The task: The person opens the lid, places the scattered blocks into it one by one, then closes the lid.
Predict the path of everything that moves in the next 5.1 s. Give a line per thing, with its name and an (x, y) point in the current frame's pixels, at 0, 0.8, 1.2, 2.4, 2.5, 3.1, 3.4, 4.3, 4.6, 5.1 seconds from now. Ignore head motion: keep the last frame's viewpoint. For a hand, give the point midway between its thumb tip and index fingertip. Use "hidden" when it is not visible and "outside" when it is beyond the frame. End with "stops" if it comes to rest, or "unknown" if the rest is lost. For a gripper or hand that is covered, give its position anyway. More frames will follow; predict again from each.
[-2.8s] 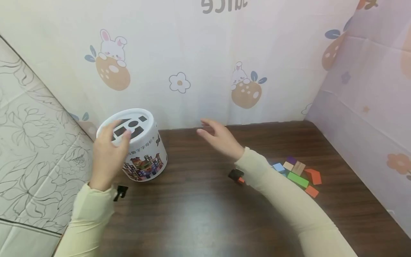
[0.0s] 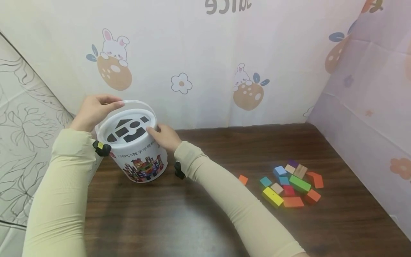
white printed toy bucket: (138, 152) (147, 144) (172, 147) (209, 177) stops
white shape-sorter lid: (128, 128) (139, 122) (162, 121) (207, 151) stops
left hand: (128, 101) (139, 93) (162, 87) (216, 124) (215, 124) (199, 126) (183, 135) (183, 132) (185, 133) (187, 140)
right hand: (155, 127) (171, 118) (191, 112) (238, 144) (238, 144) (238, 143) (239, 139) (240, 136) (239, 137) (239, 142)

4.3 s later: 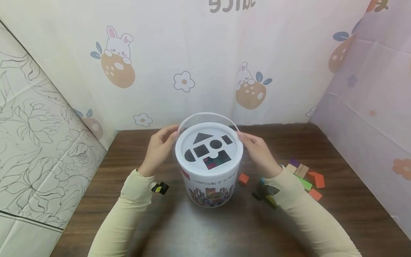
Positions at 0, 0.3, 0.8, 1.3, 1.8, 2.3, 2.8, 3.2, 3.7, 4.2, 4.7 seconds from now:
white shape-sorter lid: (209, 148) (209, 148) (209, 148) (209, 148) (209, 148) (209, 148) (209, 148) (210, 148) (208, 134) (230, 110) (250, 100)
left hand: (185, 130) (187, 131) (189, 138) stops
right hand: (242, 134) (241, 136) (241, 141) (242, 143) (244, 134) (225, 150) (210, 177) (211, 175) (219, 147) (255, 105) (284, 88)

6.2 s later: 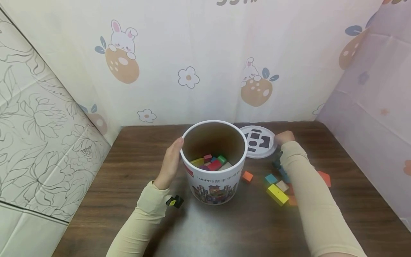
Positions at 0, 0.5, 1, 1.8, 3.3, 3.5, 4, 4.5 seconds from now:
small orange cube block: (247, 176) (247, 176) (247, 176) (247, 177) (250, 122) (242, 121) (212, 136) (208, 149)

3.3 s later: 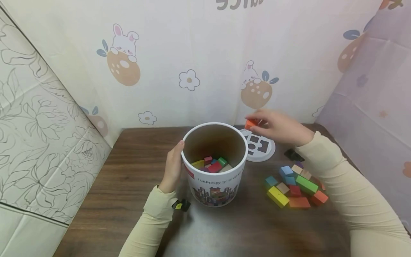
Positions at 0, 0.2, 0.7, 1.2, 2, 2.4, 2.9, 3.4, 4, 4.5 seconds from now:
small orange cube block: (250, 124) (243, 123) (212, 138) (208, 151) (224, 169) stops
right hand: (255, 127) (247, 125) (216, 140) (211, 155) (225, 150) (255, 144) (270, 164) (271, 178) (273, 181) (274, 178)

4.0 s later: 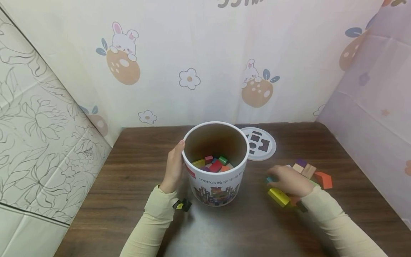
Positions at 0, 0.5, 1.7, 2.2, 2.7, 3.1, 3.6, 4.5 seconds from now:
teal block: (272, 179) (272, 176) (254, 129) (227, 127) (216, 142) (213, 148) (230, 161) (230, 161)
right hand: (274, 181) (275, 178) (257, 130) (231, 127) (219, 143) (216, 150) (216, 151) (234, 144)

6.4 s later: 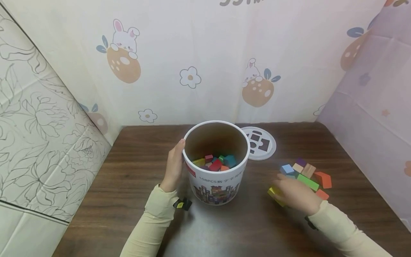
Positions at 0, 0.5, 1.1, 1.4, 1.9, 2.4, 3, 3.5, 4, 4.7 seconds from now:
yellow rectangular block: (277, 196) (276, 194) (274, 183) (272, 165) (265, 141) (240, 128) (214, 146) (218, 167) stops
right hand: (282, 194) (280, 192) (278, 181) (276, 164) (269, 142) (241, 128) (215, 147) (216, 151) (229, 148) (269, 154)

